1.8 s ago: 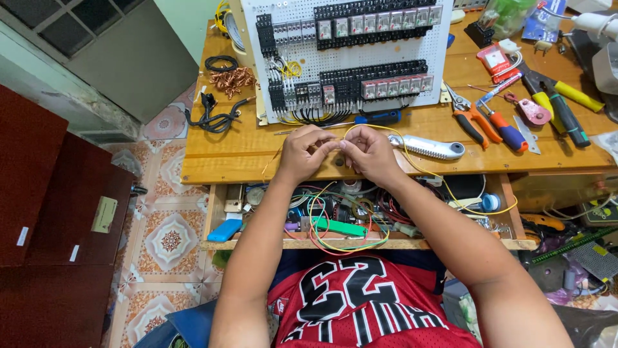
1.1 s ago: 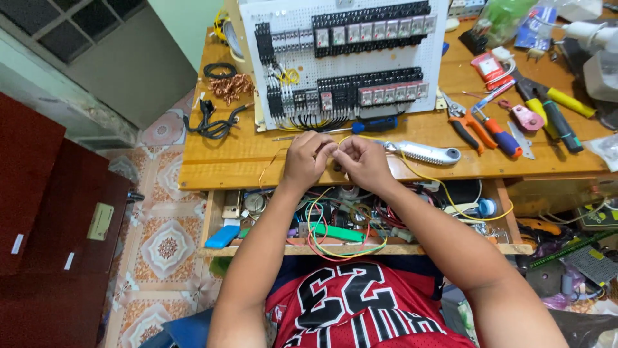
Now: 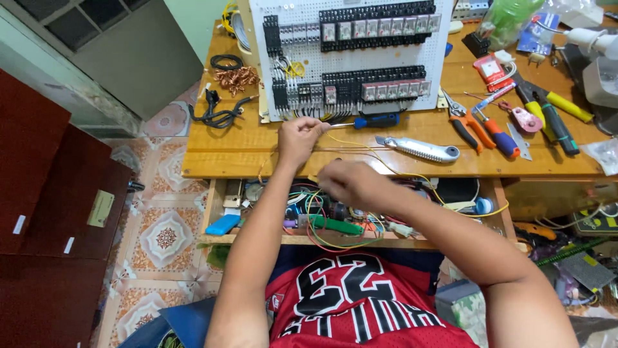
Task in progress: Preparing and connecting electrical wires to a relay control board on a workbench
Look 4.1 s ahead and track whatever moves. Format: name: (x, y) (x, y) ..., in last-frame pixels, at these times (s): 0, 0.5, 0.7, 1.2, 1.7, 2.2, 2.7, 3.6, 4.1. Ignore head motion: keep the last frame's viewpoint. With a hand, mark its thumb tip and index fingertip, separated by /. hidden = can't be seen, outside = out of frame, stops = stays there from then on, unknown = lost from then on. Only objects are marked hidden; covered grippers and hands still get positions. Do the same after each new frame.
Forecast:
long yellow wire: (377, 158) (502, 208) (405, 168) (502, 213) (338, 142) (332, 149) (336, 142) (346, 144) (347, 145)
left hand: (331, 127)/(325, 126) (322, 137)/(320, 134) (320, 139)/(318, 140) (325, 142)/(319, 152) (328, 133)/(319, 131) (333, 133)/(325, 138) (331, 131)/(321, 137) (323, 132)/(314, 135) (317, 126)/(307, 129)
right hand: (319, 185)/(324, 183) (223, 100)/(216, 88) (185, 82)/(192, 85) (198, 100)/(189, 80) (336, 149)/(332, 137) (341, 150)/(339, 152) (345, 144)/(342, 145) (364, 152)/(367, 154) (369, 157)/(367, 157)

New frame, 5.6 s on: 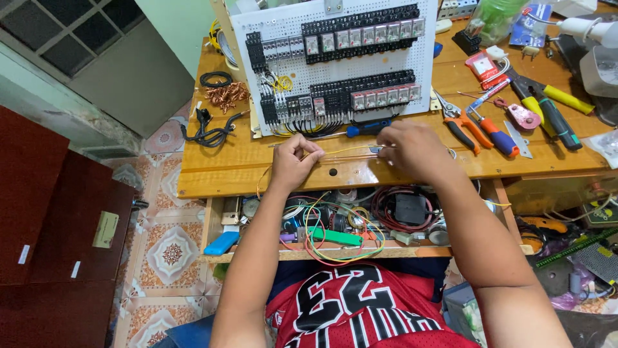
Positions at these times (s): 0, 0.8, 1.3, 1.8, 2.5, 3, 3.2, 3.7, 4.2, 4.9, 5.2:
long yellow wire: (355, 148) (339, 159) (371, 166) (368, 165) (341, 160) (343, 160) (344, 159) (341, 159) (336, 160) (328, 161) (324, 161)
silver utility knife: (451, 154) (451, 154) (451, 154) (391, 156) (342, 178) (351, 170) (347, 172) (346, 171) (343, 165) (327, 163) (318, 162)
left hand: (323, 152)/(316, 152) (326, 164)/(323, 158) (323, 164)/(324, 156) (322, 159)/(323, 153) (323, 158)/(323, 153) (324, 161)/(325, 157) (324, 161)/(326, 158) (323, 161)/(327, 162) (320, 160)/(324, 163) (315, 159)/(315, 158) (314, 161)/(314, 160)
right hand: (380, 151)/(382, 145) (349, 162)/(355, 160) (372, 144)/(373, 138) (401, 155)/(399, 138) (360, 169)/(353, 161) (365, 167)/(363, 159) (363, 170)/(360, 161) (360, 172)/(356, 163) (357, 163)/(346, 153) (349, 161)/(339, 154) (343, 161)/(333, 157)

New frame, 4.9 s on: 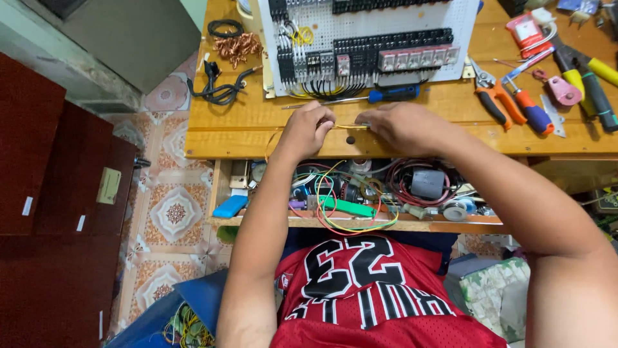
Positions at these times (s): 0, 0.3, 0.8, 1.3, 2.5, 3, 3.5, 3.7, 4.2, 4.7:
right hand: (371, 127)/(359, 119) (363, 127)/(352, 122) (356, 129)/(346, 126) (356, 129)/(346, 128) (361, 129)/(346, 125) (361, 130)/(348, 127) (361, 133)/(350, 130) (363, 135)/(350, 131) stops

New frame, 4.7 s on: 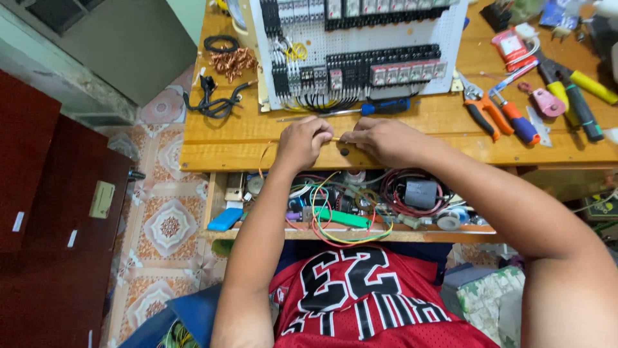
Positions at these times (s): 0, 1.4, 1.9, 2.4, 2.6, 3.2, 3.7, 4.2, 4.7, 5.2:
right hand: (359, 146)/(344, 141) (363, 141)/(348, 134) (364, 143)/(352, 132) (361, 142)/(349, 131) (361, 139)/(349, 127) (359, 138)/(346, 126) (359, 137)/(347, 127) (356, 144)/(343, 134) stops

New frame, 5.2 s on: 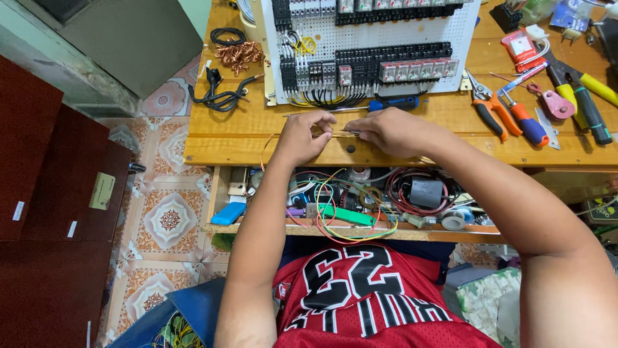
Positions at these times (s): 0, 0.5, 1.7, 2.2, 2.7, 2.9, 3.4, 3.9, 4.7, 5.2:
left hand: (329, 137)/(336, 123) (327, 139)/(333, 125) (326, 134)/(328, 131) stops

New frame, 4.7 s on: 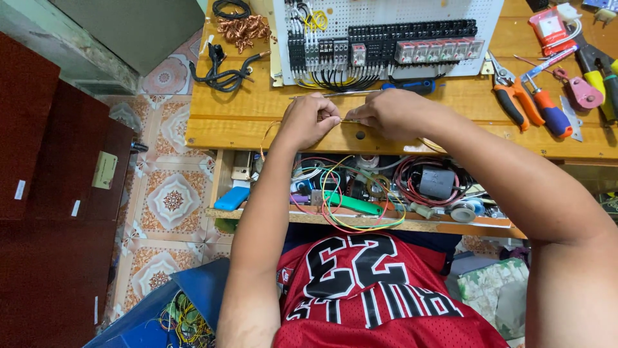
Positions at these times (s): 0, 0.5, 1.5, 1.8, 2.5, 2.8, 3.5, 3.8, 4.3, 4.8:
long yellow wire: (346, 120) (346, 118) (343, 120) (345, 119) (346, 120) (348, 120) (351, 120) (357, 119) (404, 129) (367, 114)
silver utility knife: hidden hidden hidden hidden hidden hidden hidden hidden (441, 110) (479, 118)
left hand: (336, 122)/(336, 119) (336, 121)/(336, 118) (336, 121)/(334, 118) (336, 121)/(334, 118) (337, 123)/(335, 120) (336, 123)/(335, 120) (336, 123)/(334, 120) (339, 120)/(339, 116) (349, 111)/(339, 107) (361, 114)/(355, 112)
right hand: (364, 122)/(355, 121) (362, 119)/(360, 122) (363, 121)/(354, 122) (365, 120)/(353, 120) (369, 121)/(358, 120) (369, 122)/(361, 120) (378, 121)/(366, 120) (383, 122)/(370, 113) (436, 117)/(435, 102) (374, 106)/(364, 96)

